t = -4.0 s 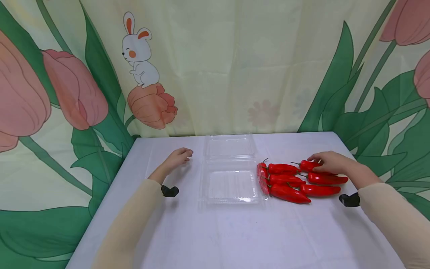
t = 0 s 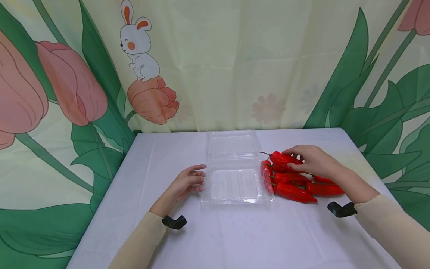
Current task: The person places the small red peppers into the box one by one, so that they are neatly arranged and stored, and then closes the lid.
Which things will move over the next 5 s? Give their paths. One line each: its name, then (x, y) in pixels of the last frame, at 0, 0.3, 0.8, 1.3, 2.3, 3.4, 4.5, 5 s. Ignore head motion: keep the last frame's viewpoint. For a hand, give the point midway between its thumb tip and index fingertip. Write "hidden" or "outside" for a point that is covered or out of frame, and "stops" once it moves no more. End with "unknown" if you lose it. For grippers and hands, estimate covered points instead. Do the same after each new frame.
red chili pepper: (286, 160) (280, 162) (268, 166) (254, 172) (244, 185) (243, 192) stops
right hand: (290, 162) (284, 165) (271, 169) (257, 171) (246, 186) (245, 193) (254, 184) (266, 180)

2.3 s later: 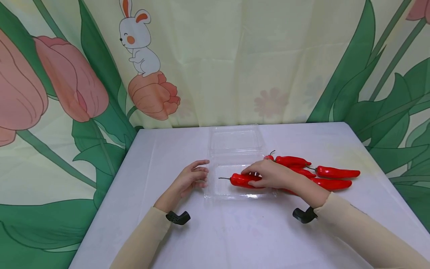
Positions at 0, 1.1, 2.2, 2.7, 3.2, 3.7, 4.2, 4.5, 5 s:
right hand: (248, 182) (247, 188) (256, 180) (269, 176) (282, 171) (297, 170) (316, 170) (327, 169) (338, 171)

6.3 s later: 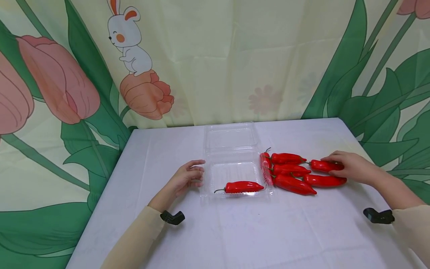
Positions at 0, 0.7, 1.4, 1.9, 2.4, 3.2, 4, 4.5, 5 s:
red chili pepper: (327, 166) (319, 160) (308, 155) (298, 156) (283, 157) (259, 160) (242, 168) (240, 173) (240, 176)
right hand: (330, 170) (324, 164) (312, 159) (302, 160) (287, 162) (261, 164) (243, 173) (240, 176) (242, 176)

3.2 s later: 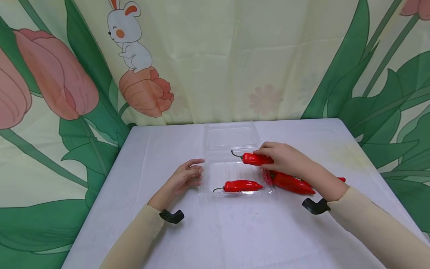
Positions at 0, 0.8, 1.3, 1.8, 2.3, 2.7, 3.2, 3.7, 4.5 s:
red chili pepper: (259, 160) (242, 168) (239, 173) stops
right hand: (261, 163) (242, 172) (239, 176) (241, 176) (243, 173) (254, 167) (273, 165) (295, 172) (323, 180)

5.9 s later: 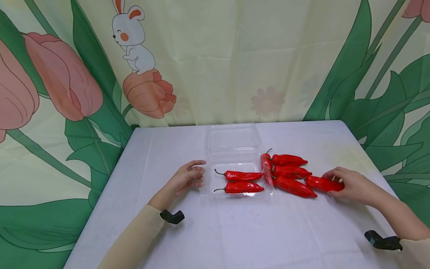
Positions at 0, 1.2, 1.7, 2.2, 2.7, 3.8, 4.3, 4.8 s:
red chili pepper: (325, 184) (317, 178) (312, 176) (306, 175) (298, 172) (274, 164) (263, 163) (254, 161)
right hand: (330, 190) (323, 183) (318, 181) (313, 180) (305, 177) (282, 169) (270, 166) (258, 164)

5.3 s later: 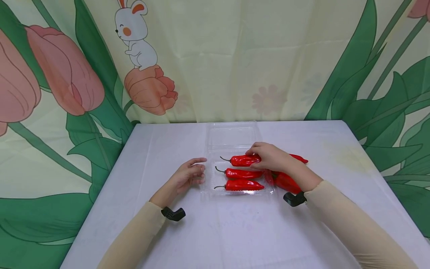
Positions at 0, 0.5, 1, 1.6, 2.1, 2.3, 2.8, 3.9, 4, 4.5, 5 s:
red chili pepper: (288, 185) (288, 185) (288, 185) (288, 185) (288, 185) (288, 185) (288, 185) (288, 185) (288, 185) (295, 186) (297, 188)
right hand: (251, 163) (246, 166) (247, 164) (252, 162) (259, 161) (264, 160) (276, 163) (300, 185) (300, 186) (300, 187) (302, 191)

